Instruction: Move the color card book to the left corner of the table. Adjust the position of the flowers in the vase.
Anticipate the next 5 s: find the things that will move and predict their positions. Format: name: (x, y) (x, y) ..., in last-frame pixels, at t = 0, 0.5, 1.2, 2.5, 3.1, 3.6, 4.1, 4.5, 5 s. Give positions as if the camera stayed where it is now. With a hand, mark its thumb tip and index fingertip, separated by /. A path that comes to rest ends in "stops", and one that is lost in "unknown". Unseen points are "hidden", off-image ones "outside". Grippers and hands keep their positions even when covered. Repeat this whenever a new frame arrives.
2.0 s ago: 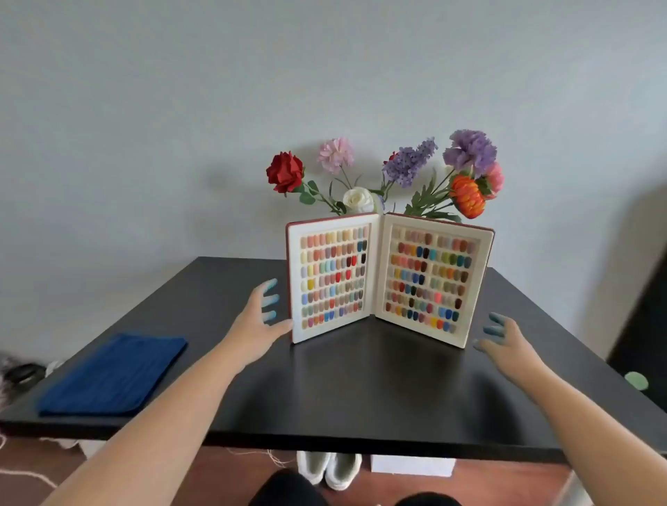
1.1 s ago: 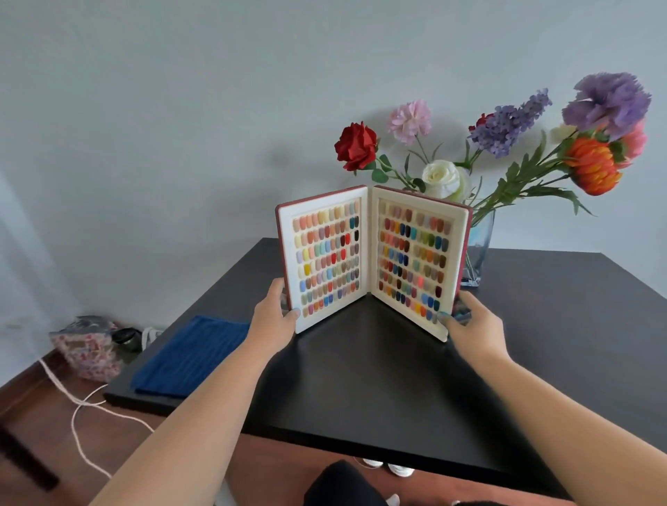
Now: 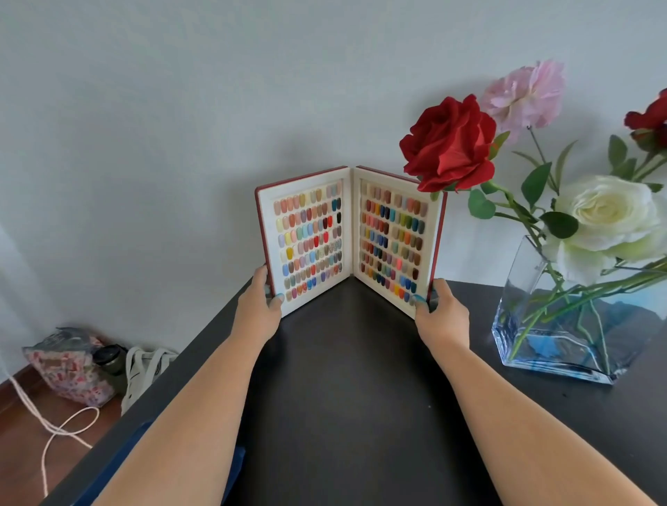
nail color card book: (352, 236) (357, 231) (358, 227) (376, 233) stops
bunch of colorful flowers: (568, 177) (568, 177) (568, 177) (573, 171) (580, 137) (573, 162) (592, 162) (584, 139) (589, 136)
left hand: (283, 297)/(270, 268) (285, 286)/(274, 260) (314, 268)/(288, 237) (554, 229)/(522, 203) (560, 197)/(561, 193) (538, 240)/(530, 212) (617, 261)/(548, 205) (635, 204)/(569, 167) (609, 194)/(556, 165)
right hand: (417, 302)/(426, 281) (423, 293)/(431, 280) (416, 308)/(439, 280) outside (662, 222)/(661, 222) outside outside outside outside

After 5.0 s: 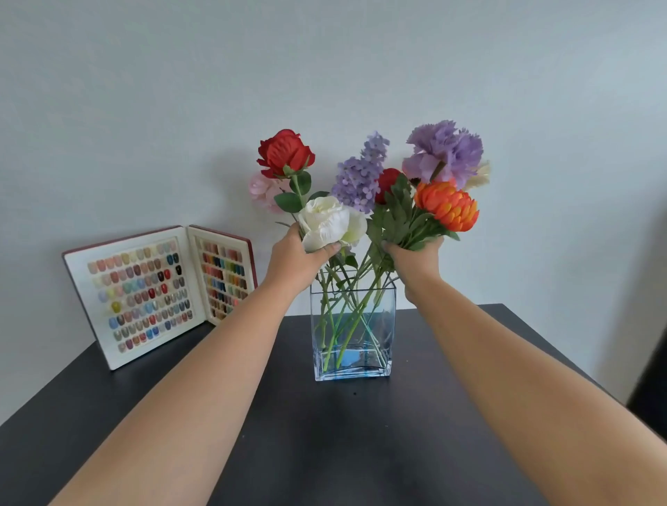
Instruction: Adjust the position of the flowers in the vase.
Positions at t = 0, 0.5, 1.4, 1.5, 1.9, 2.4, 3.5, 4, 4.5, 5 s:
bunch of colorful flowers: (363, 195) (361, 189) (357, 189) (357, 188) (355, 192) (352, 188) (355, 194) (351, 193) (351, 185) (352, 193)
left hand: (338, 242)/(314, 223) (334, 242)/(315, 224) (381, 252)/(331, 208) (371, 249)/(334, 207) (360, 240)/(331, 215) (358, 242)/(319, 209) (355, 260)/(321, 224) (356, 258)/(323, 229) (353, 253)/(328, 228) (350, 262)/(314, 239)
right hand: (384, 241)/(416, 232) (383, 245)/(389, 239) (348, 226)/(346, 218) (361, 237)/(358, 235) (429, 265)/(419, 257) (370, 238)/(375, 230) (377, 249)/(410, 208) (386, 240)/(374, 217) (399, 210)/(385, 210) (385, 257)/(398, 220)

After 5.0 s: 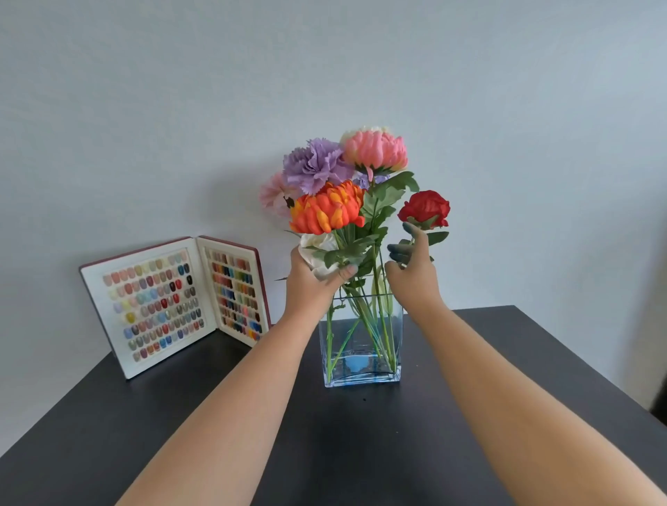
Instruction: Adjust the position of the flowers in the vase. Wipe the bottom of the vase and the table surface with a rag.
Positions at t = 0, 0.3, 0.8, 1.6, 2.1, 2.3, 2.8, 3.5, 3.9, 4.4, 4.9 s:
bunch of colorful flowers: (356, 198) (349, 207) (356, 202) (359, 201) (358, 205) (357, 206) (341, 241) stops
blue rag: hidden hidden hidden hidden hidden hidden hidden outside outside outside (262, 482)
left hand: (355, 267)/(319, 246) (354, 272)/(328, 249) (359, 275)/(327, 237) (342, 263)/(320, 240) (335, 278)/(299, 243) (333, 280)/(298, 245) (301, 320)/(287, 292) outside outside outside (280, 398)/(289, 406)
right hand: (390, 262)/(402, 224) (346, 290)/(375, 245) (354, 276)/(375, 253) (370, 263)/(382, 249) (381, 259)/(396, 240) (386, 259)/(397, 244) (379, 312)/(374, 281) (106, 492)/(111, 461) outside (92, 489)/(101, 465) (300, 471)/(295, 406)

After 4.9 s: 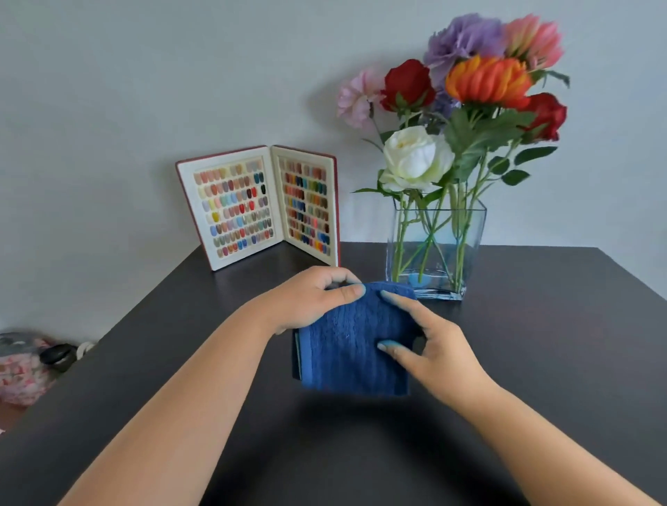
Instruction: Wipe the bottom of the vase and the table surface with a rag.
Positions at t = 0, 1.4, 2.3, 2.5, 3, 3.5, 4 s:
blue rag: (352, 342) (415, 229) (436, 282) (460, 235) (405, 288) (441, 288) (408, 286)
left hand: (363, 286)/(368, 295) (397, 198)/(392, 200) (401, 202)/(397, 205) (401, 204)/(397, 207) (404, 205)/(396, 208) (404, 211)/(396, 213) (402, 203)/(395, 205)
right hand: (378, 346)/(378, 292) (428, 249)/(419, 220) (444, 303)/(424, 285) (474, 242)/(458, 228) (420, 309)/(404, 282) (459, 298)/(444, 275) (428, 309)/(408, 281)

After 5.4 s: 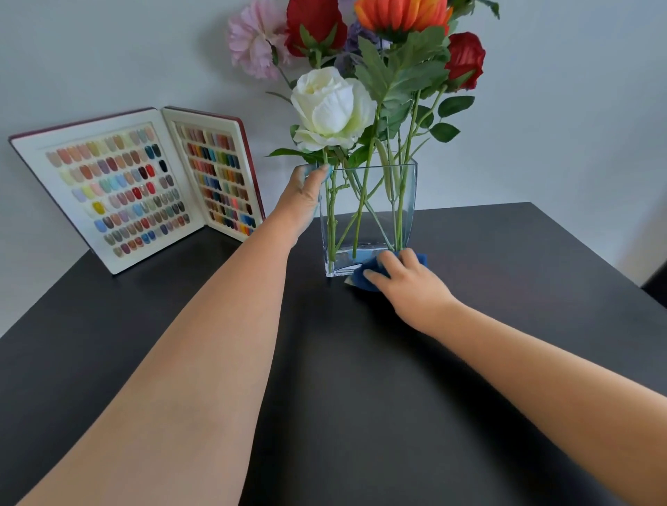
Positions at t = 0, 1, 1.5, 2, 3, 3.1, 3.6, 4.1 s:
blue rag: (375, 272) (409, 193) (392, 198) (353, 249) (391, 276) (360, 277) (399, 279) (384, 279)
left hand: (328, 164)/(323, 169) (328, 167)/(322, 170) (325, 172)/(320, 172) (330, 176)/(323, 171) stops
right hand: (397, 295)/(371, 265) (437, 204)/(415, 181) (417, 205)/(398, 182) (377, 253)/(353, 234) (410, 282)/(388, 263) (377, 285)/(354, 263) (423, 283)/(397, 262) (404, 280)/(382, 264)

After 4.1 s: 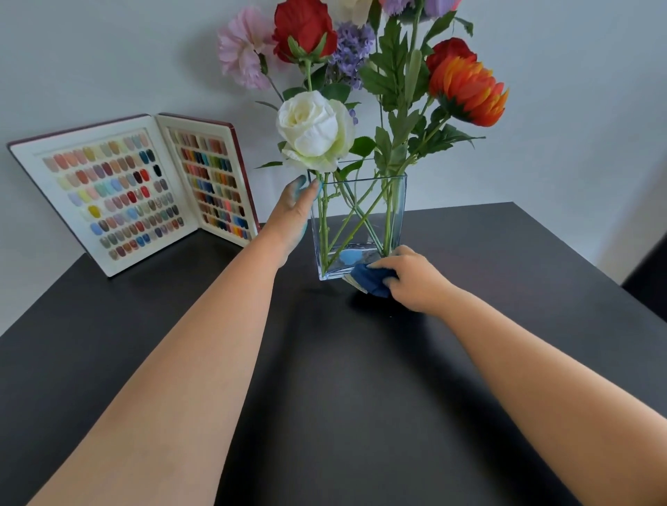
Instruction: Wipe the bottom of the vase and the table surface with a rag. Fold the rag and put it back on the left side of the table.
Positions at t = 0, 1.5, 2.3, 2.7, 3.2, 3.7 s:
blue rag: (372, 278) (245, 339) (39, 453) outside outside outside
rectangular glass vase: (360, 224) (345, 238) stops
left hand: (322, 179)/(312, 177) (167, 293)/(244, 305) outside outside outside outside
right hand: (390, 278)/(370, 263) (234, 271)/(240, 285) (43, 351)/(57, 365) outside outside (18, 476)/(14, 435)

